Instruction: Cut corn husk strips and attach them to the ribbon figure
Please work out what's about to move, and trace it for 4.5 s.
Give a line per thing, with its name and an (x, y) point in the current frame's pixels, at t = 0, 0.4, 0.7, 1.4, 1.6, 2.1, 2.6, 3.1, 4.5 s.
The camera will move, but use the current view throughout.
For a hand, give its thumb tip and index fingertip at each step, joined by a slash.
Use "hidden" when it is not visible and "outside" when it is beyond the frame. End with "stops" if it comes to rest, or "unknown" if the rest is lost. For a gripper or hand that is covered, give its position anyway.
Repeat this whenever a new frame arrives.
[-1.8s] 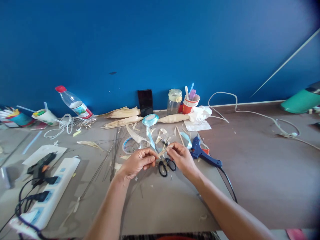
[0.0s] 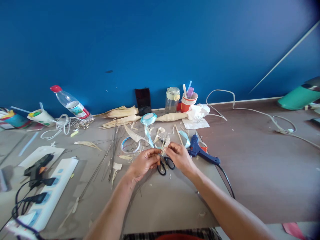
narrow corn husk strip on wire: (165, 145) (165, 145) (143, 134) (112, 127) (111, 128) (110, 128) (108, 129) (109, 130) (153, 139)
left hand: (163, 156)/(165, 156) (163, 157)/(165, 158) (143, 146)/(146, 143) (117, 136)/(118, 133) (117, 136)/(116, 133) (115, 136)/(116, 133) (114, 137)/(115, 133) (115, 137)/(116, 134) (153, 147)/(155, 145)
right hand: (164, 148)/(168, 155) (164, 148)/(168, 155) (165, 148)/(163, 151) (158, 165)/(159, 169) (157, 165)/(161, 170) (161, 154)/(156, 152) (144, 148)/(140, 149) (131, 144)/(131, 146) (156, 142)/(157, 142)

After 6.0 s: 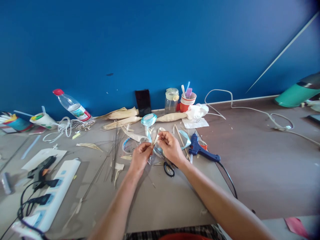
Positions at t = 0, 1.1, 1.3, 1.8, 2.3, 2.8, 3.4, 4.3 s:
right hand: (159, 141)/(158, 135) (157, 140)/(156, 143) (156, 141)/(156, 143) (155, 141)/(155, 143) (154, 141)/(155, 143) (155, 140)/(155, 142) (155, 141)/(158, 146) (154, 141)/(157, 146)

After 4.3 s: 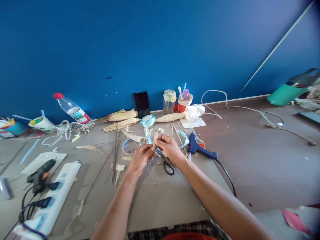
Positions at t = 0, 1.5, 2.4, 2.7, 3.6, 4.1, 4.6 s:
narrow corn husk strip on wire: (155, 139) (148, 139) (142, 136) (141, 135) (143, 135) stops
blue hot glue gun: (196, 146) hidden (199, 138) (187, 141) (167, 144) stops
left hand: (156, 148)/(156, 150) (151, 145)/(151, 148) (145, 142)/(147, 145) (145, 143)/(145, 146) stops
right hand: (154, 141)/(157, 145) (170, 134)/(168, 135) (203, 146)/(199, 138) (192, 146)/(177, 145) (164, 152)/(162, 153) (164, 154)/(161, 155) (163, 155)/(163, 157)

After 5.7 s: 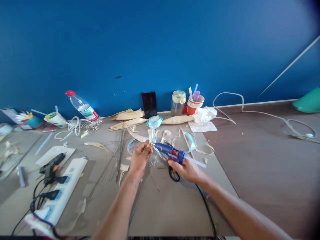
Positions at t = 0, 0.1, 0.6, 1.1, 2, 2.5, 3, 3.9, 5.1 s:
right hand: (169, 161)/(174, 167) (169, 161)/(174, 167) (169, 161)/(174, 167) (170, 160)/(174, 167) (170, 159)/(169, 162) unknown

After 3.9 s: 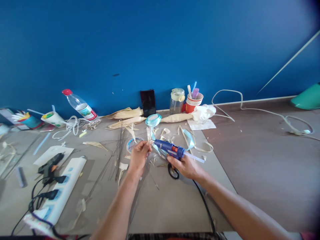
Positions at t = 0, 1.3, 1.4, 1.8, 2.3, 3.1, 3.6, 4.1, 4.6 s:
narrow corn husk strip on wire: (149, 135) (149, 135) (149, 135) (148, 135) (148, 135) (150, 135) (150, 136) (155, 138) (157, 139)
blue hot glue gun: (171, 149) (170, 150) (171, 149) (170, 150) (174, 146) (189, 137) (198, 142) stops
left hand: (150, 143)/(151, 146) (150, 142)/(151, 146) (150, 142)/(151, 146) (150, 142)/(151, 146) (150, 142)/(151, 145) (151, 144)/(153, 149) (152, 144)/(152, 149) (155, 146)/(158, 148) (158, 147)/(159, 151)
right hand: (168, 157)/(174, 164) (168, 158)/(174, 165) (168, 157)/(174, 165) (168, 158)/(174, 166) (170, 155)/(170, 159) (193, 146)/(191, 135) (201, 150)/(202, 141) (162, 145)/(157, 145) (159, 146)/(156, 147)

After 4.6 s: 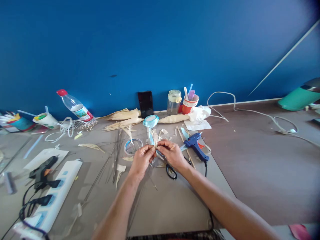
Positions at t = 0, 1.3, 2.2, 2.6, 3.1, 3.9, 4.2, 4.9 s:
left hand: (156, 148)/(157, 152) (159, 149)/(160, 153) (157, 148)/(159, 156) (157, 148)/(161, 152) (151, 152)/(154, 150) (160, 151)/(158, 154) (160, 151)/(158, 156) (161, 153)/(160, 154)
right hand: (157, 147)/(155, 147) (158, 146)/(159, 149) (158, 147)/(160, 149) (160, 145)/(160, 147) (161, 145)/(162, 148) (159, 147)/(158, 149) stops

